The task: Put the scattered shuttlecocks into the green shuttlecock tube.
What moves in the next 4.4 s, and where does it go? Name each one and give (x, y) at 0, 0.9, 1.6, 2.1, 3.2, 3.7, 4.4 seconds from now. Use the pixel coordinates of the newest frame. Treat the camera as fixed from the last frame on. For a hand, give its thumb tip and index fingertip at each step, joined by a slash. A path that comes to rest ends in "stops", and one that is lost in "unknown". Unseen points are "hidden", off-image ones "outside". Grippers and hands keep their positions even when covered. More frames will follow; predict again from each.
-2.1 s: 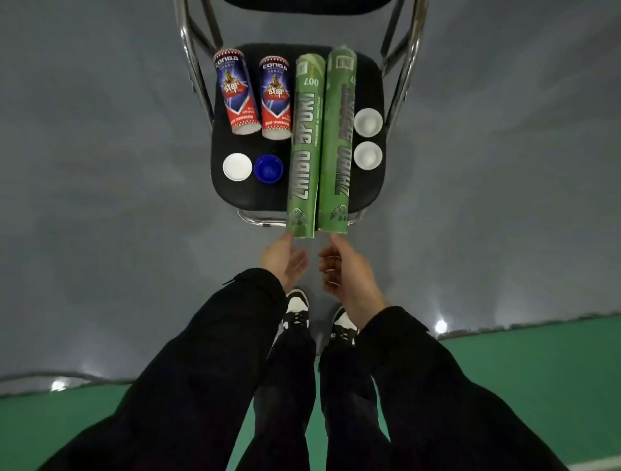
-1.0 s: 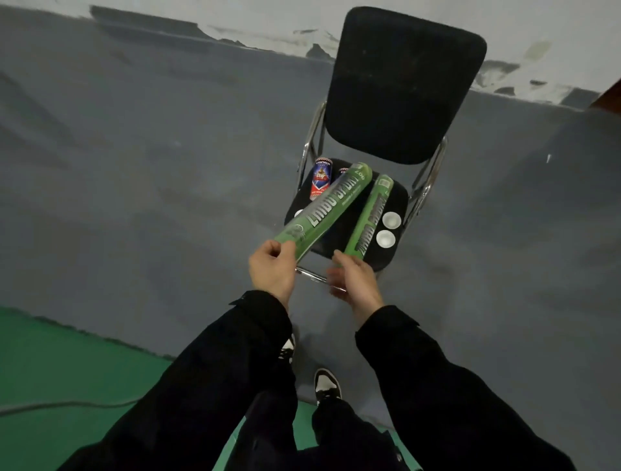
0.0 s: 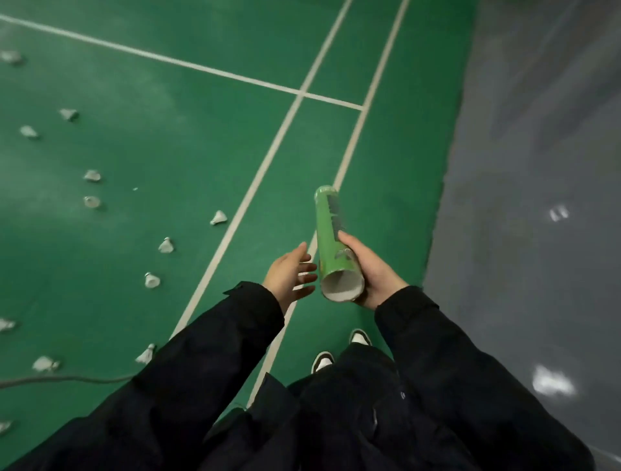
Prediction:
green shuttlecock tube: (334, 243) (24, 285) (77, 393) (55, 370) (110, 236) (114, 240) (88, 298)
white feather shuttlecock: (146, 354) (146, 354) (139, 361) (87, 331) hidden hidden hidden
white feather shuttlecock: (218, 218) (218, 218) (218, 218) (218, 218) (218, 218) (170, 234) hidden
left hand: (306, 245)/(312, 261) (61, 288)/(99, 294) (91, 392)/(100, 392) (69, 362)/(82, 363) (137, 237)/(140, 242) (138, 239)/(142, 250) (104, 298)/(108, 302)
right hand: (338, 235)/(324, 252) (80, 285)/(92, 293) (141, 356)/(131, 365) (98, 329)/(92, 330) (204, 221)/(217, 208) (166, 239)/(162, 238) (151, 285)/(139, 279)

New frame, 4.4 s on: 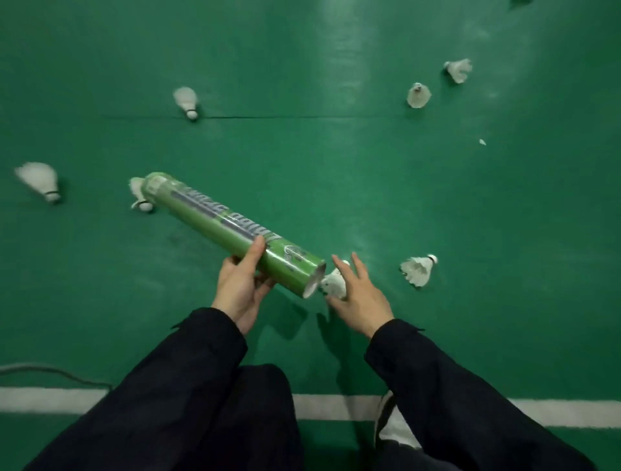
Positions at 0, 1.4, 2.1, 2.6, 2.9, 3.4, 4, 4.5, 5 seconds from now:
green shuttlecock tube: (233, 234) (274, 190) (143, 188) outside (6, 244) (50, 206) (91, 92) (23, 143) outside
white feather shuttlecock: (419, 269) (406, 273) (217, 193) hidden hidden hidden hidden hidden hidden
frayed white feather shuttlecock: (140, 194) (140, 194) (140, 194) (140, 194) (138, 194) (126, 164) hidden hidden hidden
left hand: (261, 241)/(259, 245) (302, 199)/(297, 209) (143, 177)/(176, 187) (20, 223)/(53, 233) (26, 232)/(52, 242) (67, 189)/(92, 198) (98, 79)/(127, 93) (37, 129)/(66, 143) outside
right hand: (328, 296)/(330, 263) (409, 262)/(406, 259) (183, 173)/(195, 179) (105, 179)/(110, 182) (134, 199)/(137, 176) (131, 181)/(128, 182) (141, 107)/(136, 102) (86, 154)/(77, 152) outside

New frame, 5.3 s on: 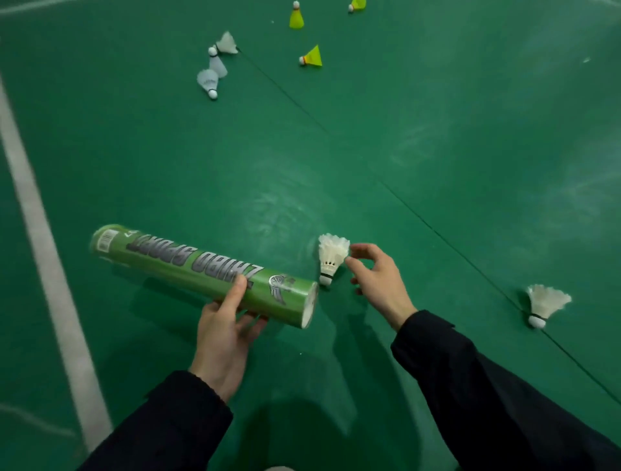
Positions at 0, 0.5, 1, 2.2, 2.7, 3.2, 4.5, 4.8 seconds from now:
green shuttlecock tube: (205, 274) (213, 283) (193, 298) (205, 292) (335, 255) (452, 299) (601, 327) (529, 281)
white feather shuttlecock: (332, 257) (327, 277) (282, 262) (345, 304) (449, 314) hidden hidden hidden
left hand: (240, 278)/(247, 281) (247, 283)/(251, 285) (227, 294)/(235, 295) (241, 288)/(250, 291) (371, 265)/(366, 272) (485, 309)/(469, 312) (518, 218)/(515, 227) (488, 214)/(474, 225)
right hand: (348, 256)/(350, 248) (345, 289)/(348, 281) (306, 280)/(315, 235) (363, 311)/(368, 318) (438, 333)/(434, 331) (531, 379)/(528, 364) outside outside/(600, 369)

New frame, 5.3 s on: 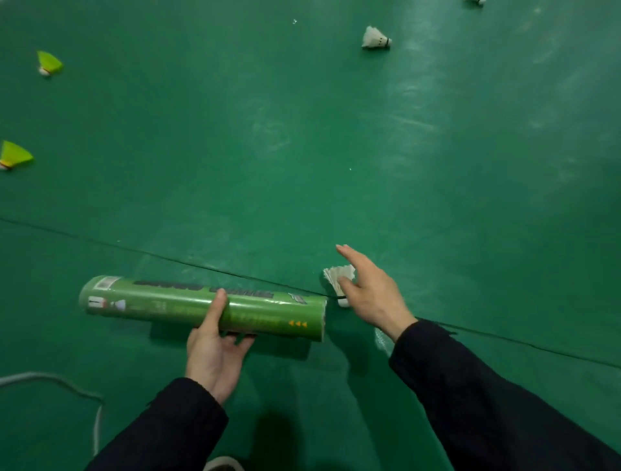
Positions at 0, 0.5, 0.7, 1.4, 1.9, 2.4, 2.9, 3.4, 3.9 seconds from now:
green shuttlecock tube: (204, 306) (225, 306) (235, 303) (328, 271) (515, 307) outside outside outside outside
white feather shuttlecock: (340, 284) (345, 297) hidden hidden hidden hidden hidden hidden hidden
left hand: (225, 295)/(228, 297) (236, 290)/(243, 295) (247, 289)/(257, 290) (353, 264)/(350, 265) (555, 322)/(540, 324) outside outside outside outside
right hand: (342, 276)/(337, 249) (349, 315)/(344, 307) (334, 349)/(313, 327) (418, 369)/(409, 346) outside outside outside outside outside

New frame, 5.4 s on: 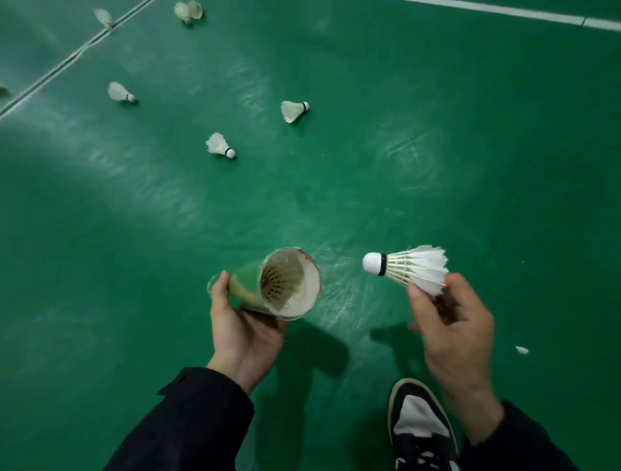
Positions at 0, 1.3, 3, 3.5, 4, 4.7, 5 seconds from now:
green shuttlecock tube: (260, 286) (244, 280) (189, 258) (200, 177) (136, 175) (29, 227) (74, 226)
white feather shuttlecock: (294, 111) (294, 111) (294, 111) (294, 111) (285, 105) (218, 145) (190, 113)
white feather shuttlecock: (220, 146) (220, 146) (220, 146) (220, 146) (220, 146) (224, 152) (184, 122)
left hand: (232, 272)/(265, 267) (256, 271)/(259, 271) outside/(22, 244) (205, 179)/(200, 181) (132, 166)/(129, 176) (17, 221)/(23, 223) (54, 223)/(68, 225)
right hand: (411, 284)/(411, 287) (329, 332)/(329, 318) (343, 295)/(370, 279) (293, 161)/(301, 169) (282, 106)/(287, 100) (211, 139)/(226, 143) (183, 110)/(182, 115)

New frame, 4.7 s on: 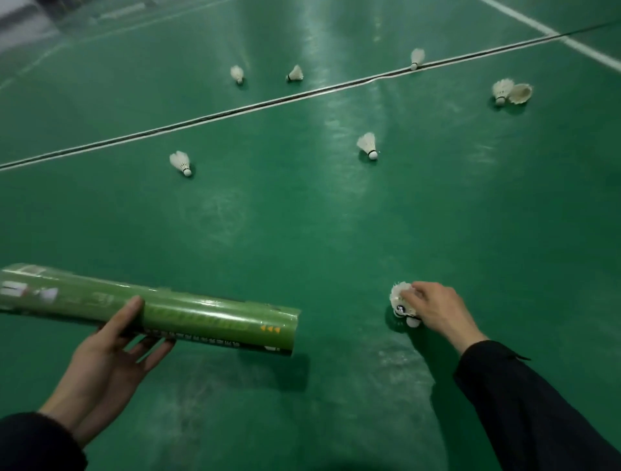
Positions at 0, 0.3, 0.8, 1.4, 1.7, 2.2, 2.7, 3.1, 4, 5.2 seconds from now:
green shuttlecock tube: (146, 311) (185, 323) (169, 342) (167, 356) (176, 362) (179, 356) (178, 377) (171, 384) (181, 389) (212, 377)
white feather shuttlecock: (406, 301) (397, 327) (276, 377) (301, 364) (289, 388) (274, 381) hidden hidden hidden hidden
white feather shuttlecock: (406, 311) (379, 319) (269, 359) (288, 331) hidden hidden hidden hidden hidden hidden
left hand: (140, 301)/(149, 298) (170, 314)/(185, 312) (141, 336)/(164, 331) (133, 352)/(160, 346) (147, 356)/(165, 351) (146, 351)/(167, 348) (83, 339)/(98, 341) (84, 339)/(97, 346) (106, 353)/(120, 357) (176, 369)/(185, 373)
right hand: (404, 290)/(416, 308) (388, 329)/(384, 313) (279, 377)/(278, 372) (314, 370)/(292, 362) (277, 377)/(293, 374) (232, 407)/(230, 391) (244, 415)/(244, 397) (238, 430)/(232, 419) (209, 446)/(237, 441) (347, 405)/(348, 397)

